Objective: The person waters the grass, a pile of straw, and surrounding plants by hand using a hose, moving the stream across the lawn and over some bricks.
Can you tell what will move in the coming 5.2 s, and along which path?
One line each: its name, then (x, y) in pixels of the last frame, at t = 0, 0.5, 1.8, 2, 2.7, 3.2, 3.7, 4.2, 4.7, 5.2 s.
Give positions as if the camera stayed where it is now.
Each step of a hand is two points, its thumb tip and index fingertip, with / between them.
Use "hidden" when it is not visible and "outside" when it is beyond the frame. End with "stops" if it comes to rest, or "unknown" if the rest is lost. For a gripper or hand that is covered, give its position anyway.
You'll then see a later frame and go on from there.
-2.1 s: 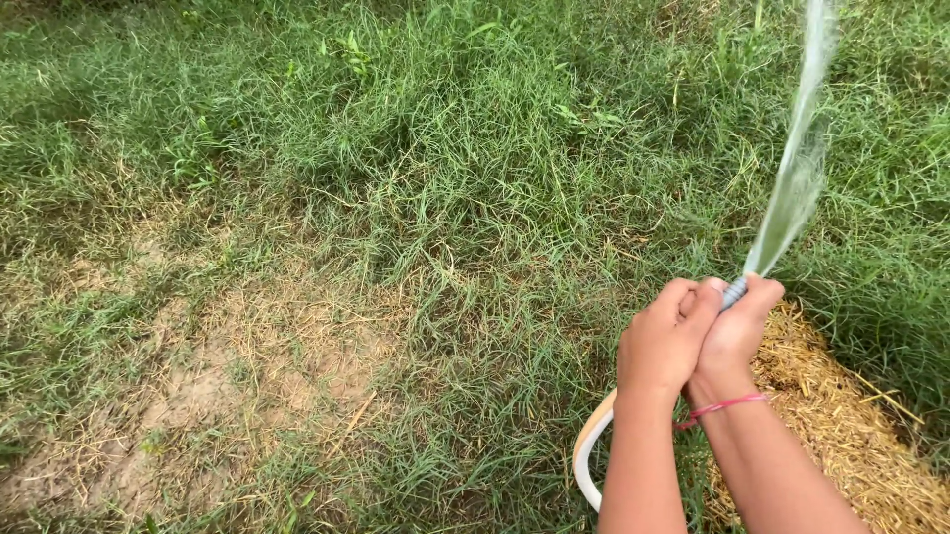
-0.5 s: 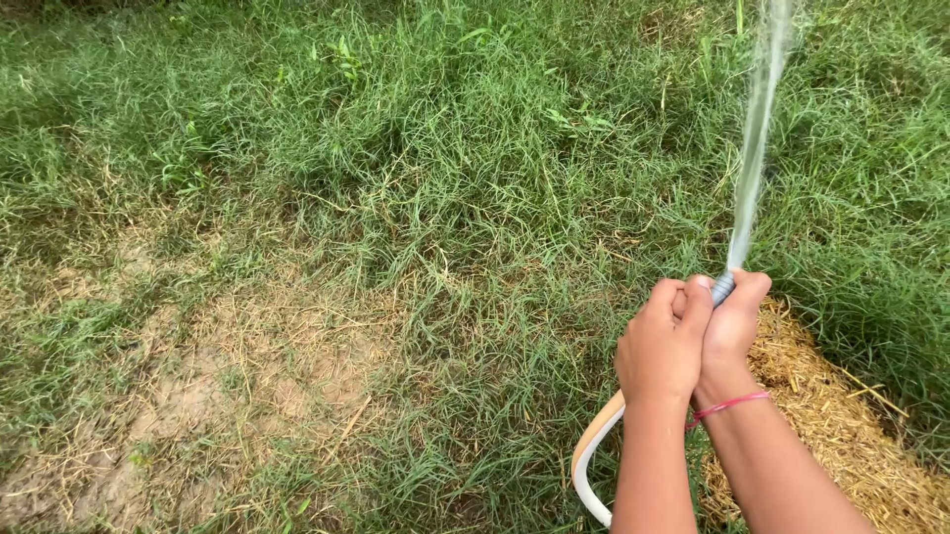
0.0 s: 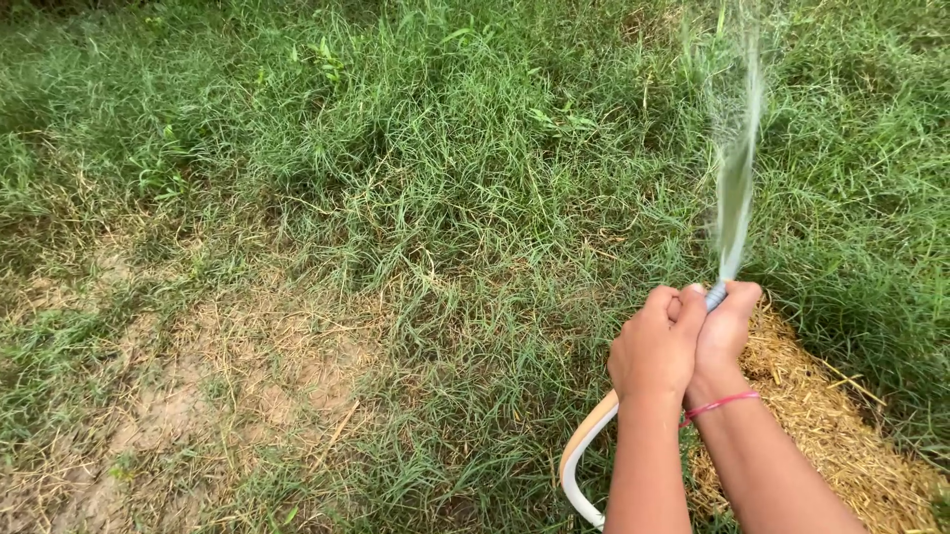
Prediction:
white garden hose: (582, 435) (588, 439) (557, 517) (471, 432) (495, 431) (515, 394) (478, 390) (461, 398) (470, 382) (463, 382)
left hand: (698, 291)/(685, 313) (691, 295)/(681, 322) (556, 274)/(562, 277) (461, 266)/(475, 266) (458, 283)/(472, 287) (466, 278)/(488, 272) (434, 264)/(457, 277) (417, 285)/(429, 290) (408, 278)/(436, 279) (415, 287)/(434, 294)
right hand: (735, 279)/(707, 296) (730, 280)/(704, 300) (603, 238)/(571, 262) (489, 232)/(464, 269) (467, 249)/(448, 284) (478, 245)/(463, 281) (455, 240)/(441, 272) (427, 261)/(419, 291) (420, 257)/(419, 293) (421, 265)/(414, 297)

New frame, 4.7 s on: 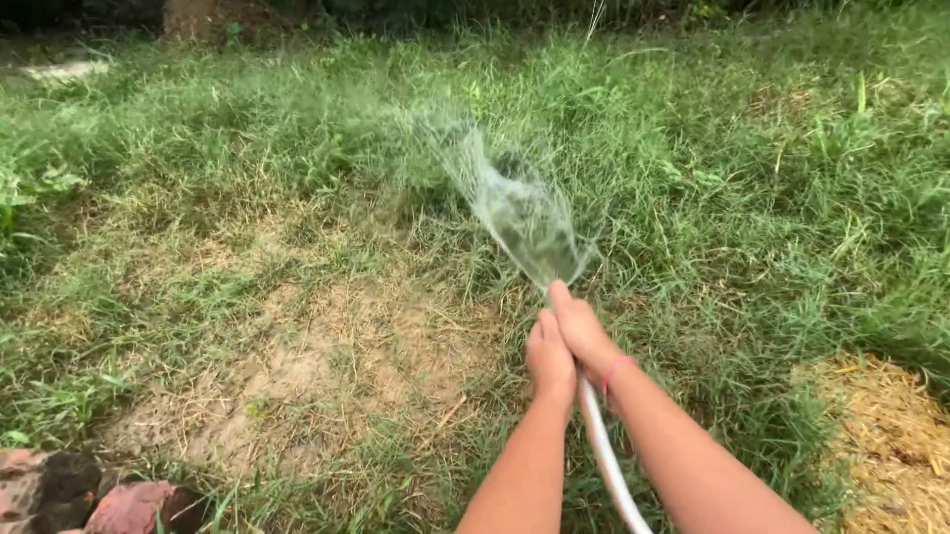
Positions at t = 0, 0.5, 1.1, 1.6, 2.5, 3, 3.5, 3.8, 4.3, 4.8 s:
white garden hose: (595, 426) (587, 423) (586, 429) (595, 424) (614, 428) (589, 432) (604, 434) (597, 437) (599, 493) (592, 477)
left hand: (545, 306)/(566, 312) (548, 316)/(559, 326) (558, 318)/(570, 338) (572, 309)/(578, 309) (556, 314)/(564, 317) (578, 312)/(590, 325) (578, 320)/(586, 343) (579, 310)/(583, 319) (610, 327)/(606, 341) (613, 325)/(612, 333)
right hand: (556, 286)/(547, 323) (556, 294)/(543, 326) (572, 299)/(557, 327) (589, 290)/(571, 319) (557, 294)/(554, 326) (604, 299)/(580, 328) (583, 301)/(573, 329) (602, 295)/(581, 319) (631, 315)/(602, 332) (637, 316)/(607, 331)

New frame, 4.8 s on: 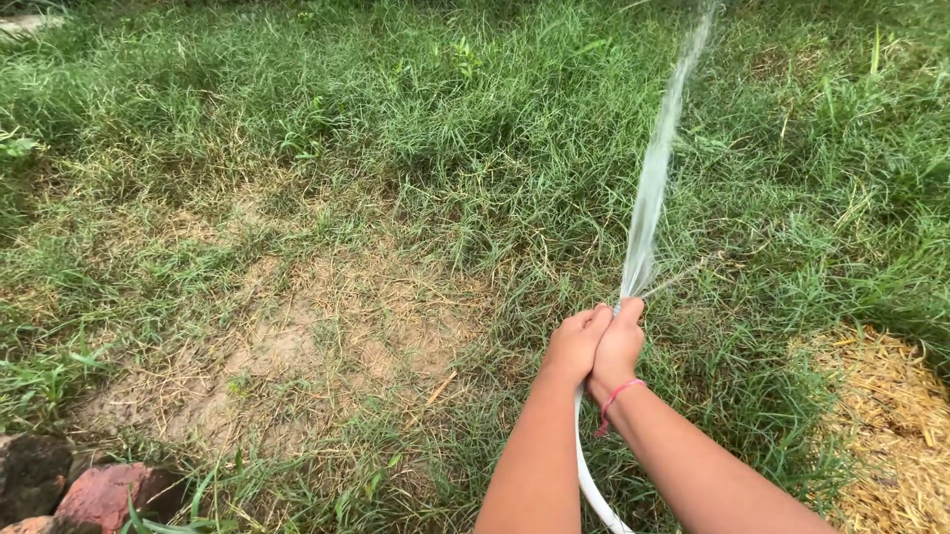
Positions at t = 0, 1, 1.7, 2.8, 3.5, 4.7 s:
white garden hose: (582, 460) (586, 432) (585, 422) (593, 421) (614, 420) (606, 413)
left hand: (607, 308)/(605, 315) (605, 296)/(605, 297) (600, 291)/(600, 296) (570, 283)/(573, 284) (564, 285)/(568, 292) (586, 278)/(579, 292)
right hand: (631, 299)/(600, 314) (627, 284)/(596, 298) (621, 278)/(590, 299) (573, 262)/(559, 295) (568, 262)/(560, 291) (589, 255)/(584, 289)

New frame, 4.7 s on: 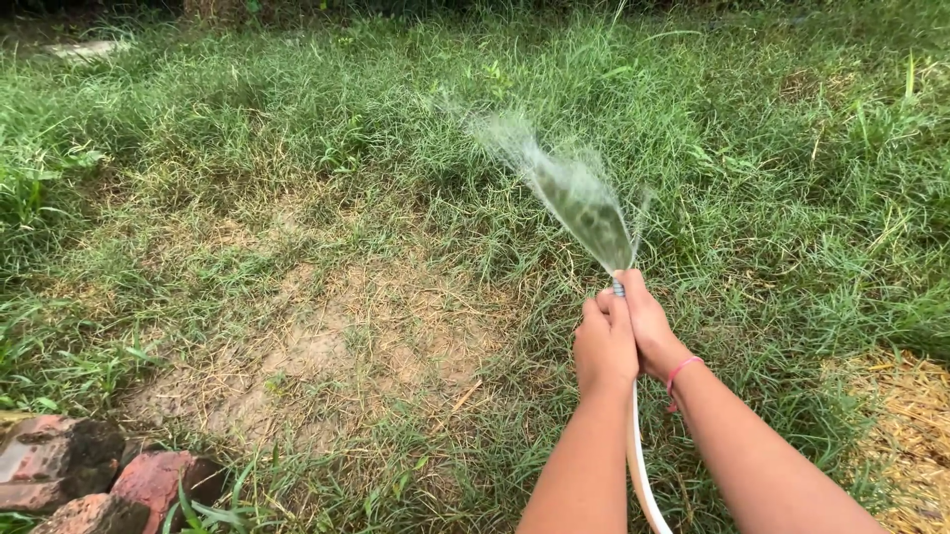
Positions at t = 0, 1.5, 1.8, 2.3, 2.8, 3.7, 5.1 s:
white garden hose: (634, 433) (624, 423) (623, 422) (623, 414) (623, 421) (598, 433) (590, 428)
left hand: (616, 296)/(608, 310) (619, 292)/(617, 294) (619, 292)/(621, 299) (604, 297)/(612, 309) (610, 304)/(614, 315) (633, 325)/(628, 338) (627, 317)/(630, 337)
right hand: (619, 272)/(613, 306) (635, 273)/(612, 300) (640, 276)/(615, 300) (620, 282)/(600, 308) (627, 287)/(610, 316) (659, 323)/(628, 335) (656, 311)/(618, 328)

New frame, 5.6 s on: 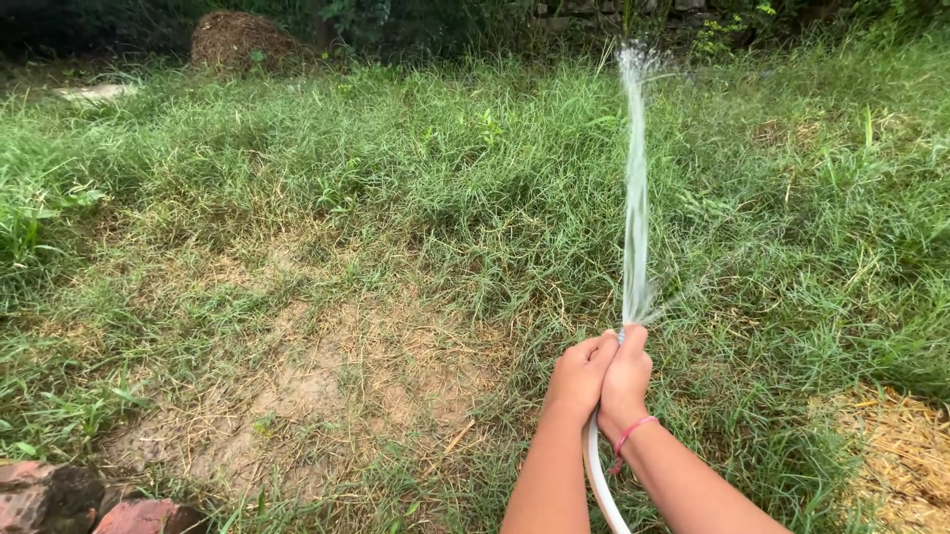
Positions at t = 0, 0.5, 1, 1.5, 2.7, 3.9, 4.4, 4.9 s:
white garden hose: (594, 452) (596, 449) (605, 443) (581, 430) (631, 391) (624, 358) (636, 359) (615, 359)
left hand: (612, 336)/(613, 348) (607, 333)/(606, 347) (588, 332)/(597, 352) (515, 346)/(543, 344) (621, 386)/(608, 413) (612, 356)/(603, 379) (624, 354)/(615, 377) (602, 358)/(596, 376)
right hand: (633, 328)/(605, 345) (630, 322)/(600, 344) (596, 315)/(579, 344) (518, 324)/(518, 362) (636, 379)/(610, 397) (633, 343)/(612, 366) (646, 344)/(622, 364) (622, 347)/(604, 368)

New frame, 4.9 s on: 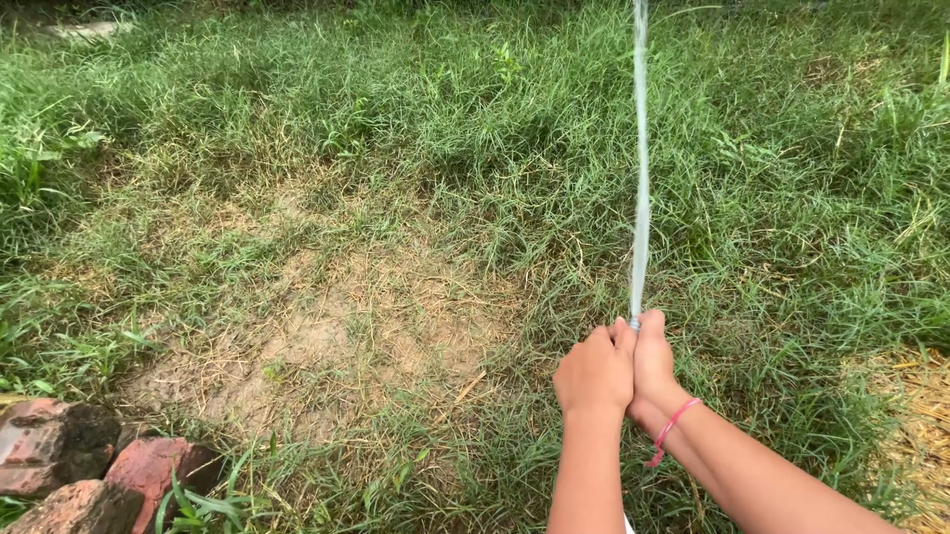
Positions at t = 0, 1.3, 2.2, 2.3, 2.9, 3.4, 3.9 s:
white garden hose: (634, 323) (639, 327) (632, 511) (636, 514) (632, 485) (632, 425) (652, 422)
left hand: (620, 321)/(612, 340) (624, 323)/(615, 351) (641, 308)/(632, 332) (640, 308)/(630, 329) (649, 298)/(637, 326) (674, 285)/(659, 308) (689, 272)/(676, 299)
right hand: (642, 311)/(621, 332) (648, 315)/(624, 331) (667, 298)/(639, 318) (669, 297)/(642, 315) (678, 288)/(649, 308) (698, 273)/(663, 291) (713, 260)/(674, 281)

